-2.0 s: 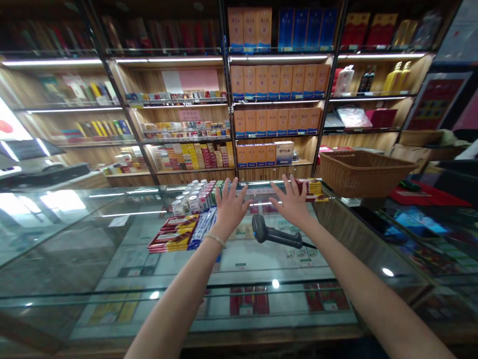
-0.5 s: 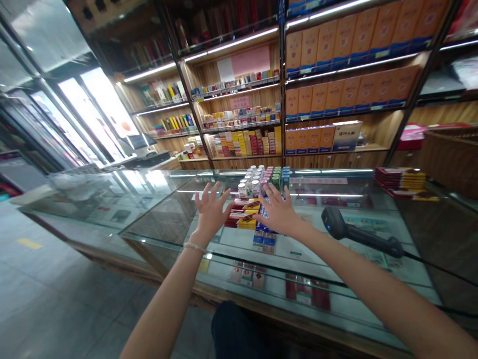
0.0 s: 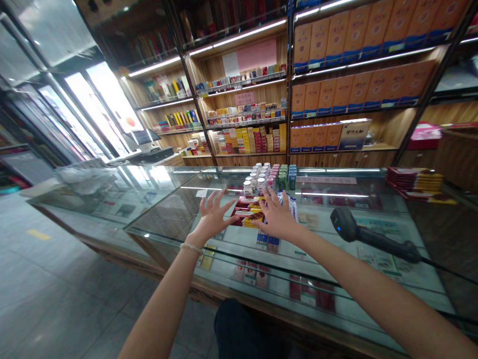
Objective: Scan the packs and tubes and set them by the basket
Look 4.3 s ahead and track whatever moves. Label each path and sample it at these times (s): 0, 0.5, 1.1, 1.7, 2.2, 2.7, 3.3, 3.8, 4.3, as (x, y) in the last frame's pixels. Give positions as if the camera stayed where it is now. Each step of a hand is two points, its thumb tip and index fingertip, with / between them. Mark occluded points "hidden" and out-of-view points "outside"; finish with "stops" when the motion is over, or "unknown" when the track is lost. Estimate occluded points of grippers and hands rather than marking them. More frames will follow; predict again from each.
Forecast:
red and yellow snack pack: (247, 210) (248, 213) (247, 217) (251, 202) (292, 186) (340, 177) (351, 178) (352, 185) (343, 180)
left hand: (236, 216)/(235, 202) (236, 221)/(237, 207) (235, 227)/(233, 211) (241, 210)/(235, 193) (279, 195)/(272, 176) (322, 187)/(321, 167) (333, 191)/(335, 166) (338, 195)/(346, 172) (336, 186)/(339, 165)
right hand: (251, 219)/(259, 200) (253, 222)/(261, 206) (254, 229)/(260, 210) (264, 210)/(266, 191) (303, 196)/(306, 176) (351, 187)/(356, 167) (359, 190)/(365, 170) (356, 196)/(360, 173) (374, 185)/(388, 152)

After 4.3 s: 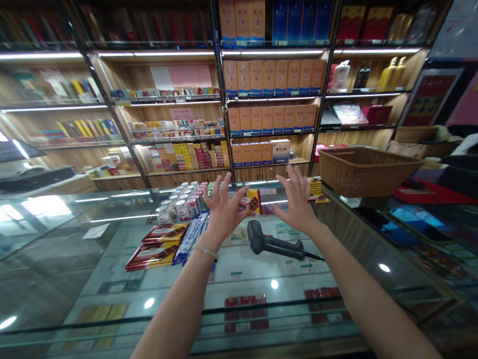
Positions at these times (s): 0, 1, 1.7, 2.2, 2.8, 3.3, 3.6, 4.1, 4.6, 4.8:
red and yellow snack pack: (250, 202) (257, 204) (259, 201) (256, 201) (246, 198) (242, 199) stops
black handheld barcode scanner: (270, 243) (270, 243) (270, 243) (270, 243) (270, 243) (263, 237) (264, 223) (268, 225) stops
left hand: (249, 208)/(247, 189) (259, 219)/(254, 193) (252, 215)/(252, 187) (250, 213)/(247, 192) (242, 209)/(238, 192) unknown
right hand: (274, 204)/(276, 176) (267, 210)/(268, 190) (271, 208)/(271, 190) (268, 208)/(265, 189) (259, 254)/(263, 216) (266, 249)/(268, 235) (271, 234)/(267, 223) (271, 238)/(266, 227) (272, 240)/(270, 223) (272, 237)/(270, 218)

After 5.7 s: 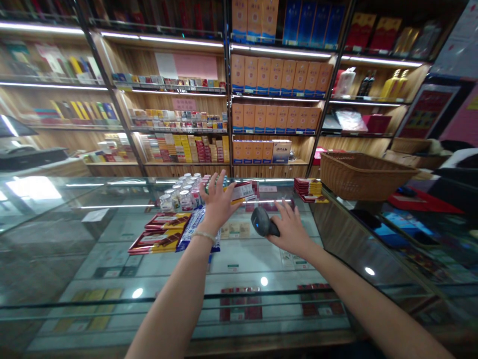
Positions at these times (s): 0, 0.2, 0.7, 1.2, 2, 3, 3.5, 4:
red and yellow snack pack: (243, 191) (244, 192) (248, 192) (255, 196) (261, 199) (264, 197) (266, 196) (263, 192)
left hand: (241, 202)/(236, 186) (241, 202)/(237, 186) (244, 201)/(240, 185) (248, 205)/(247, 187) (255, 207)/(256, 189) (261, 208)/(257, 184) (253, 208)/(253, 180) (251, 205)/(246, 184)
right hand: (268, 236)/(270, 225) (267, 241)/(268, 229) (269, 205)/(271, 183) (267, 204)/(268, 183) (266, 209)/(266, 188) (271, 205)/(273, 186) (276, 204)/(277, 189) (277, 198)/(279, 180)

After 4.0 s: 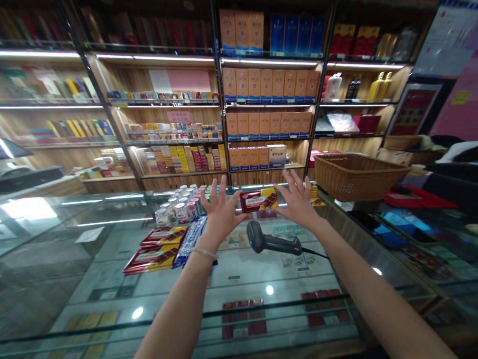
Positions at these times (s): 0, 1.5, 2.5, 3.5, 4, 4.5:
red and yellow snack pack: (258, 200) (312, 182) (311, 198) stops
left hand: (247, 215)/(241, 194) (304, 192)/(294, 179) (308, 206)/(295, 197) (305, 201)/(298, 200) stops
right hand: (273, 205)/(274, 187) (323, 188)/(324, 179) (321, 202)/(321, 199) stops

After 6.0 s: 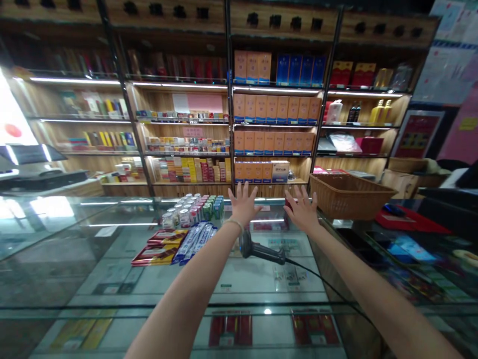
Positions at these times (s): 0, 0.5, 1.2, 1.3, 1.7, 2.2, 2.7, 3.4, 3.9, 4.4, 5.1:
red and yellow snack pack: (168, 236) (168, 236) (168, 236) (168, 236) (168, 236) (168, 236) (172, 243) (172, 242) (183, 218) (217, 212) (250, 208)
left hand: (262, 205)/(256, 188) (236, 209)/(233, 192) (198, 224)/(199, 211) (190, 225)/(192, 214) (163, 232)/(165, 222) (157, 234)/(157, 226) (162, 242)/(156, 235) (161, 245)/(157, 241) (174, 224)/(162, 217) (209, 220)/(198, 207) (244, 214)/(234, 207)
right hand: (284, 206)/(286, 191) (254, 208)/(256, 193) (229, 225)/(232, 211) (225, 227)/(228, 213) (203, 233)/(207, 219) (183, 238)/(193, 223) (173, 249)/(189, 232) (174, 250)/(188, 236) (191, 227)/(197, 208) (226, 221)/(230, 203) (262, 216)/(264, 200)

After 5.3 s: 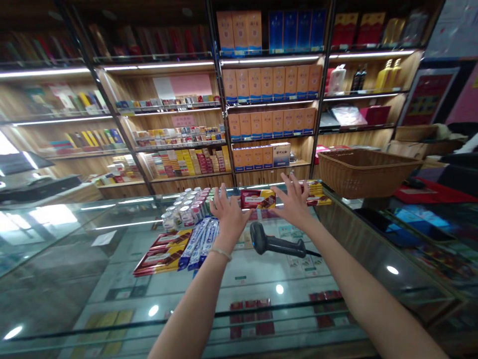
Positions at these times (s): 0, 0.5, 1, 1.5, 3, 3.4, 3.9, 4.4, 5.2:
red and yellow snack pack: (258, 199) (259, 201) (261, 208) (257, 210) (262, 205) (260, 208) (250, 201) (245, 204) hidden
black handheld barcode scanner: (272, 243) (272, 243) (272, 243) (272, 243) (272, 243) (272, 243) (272, 243) (272, 243) (276, 222)
left hand: (253, 207)/(238, 200) (253, 213)/(245, 189) (257, 213)/(256, 196) (256, 216)/(254, 197) (255, 218)/(245, 189) (252, 219)/(248, 194) (243, 214)/(239, 196) (239, 215)/(236, 198) unknown
right hand: (272, 208)/(272, 189) (271, 211)/(270, 191) (266, 215)/(265, 197) (260, 228)/(263, 191) (275, 213)/(275, 196) (271, 215)/(271, 198) (262, 224)/(264, 190) (264, 255)/(266, 230) (280, 238)/(276, 225)

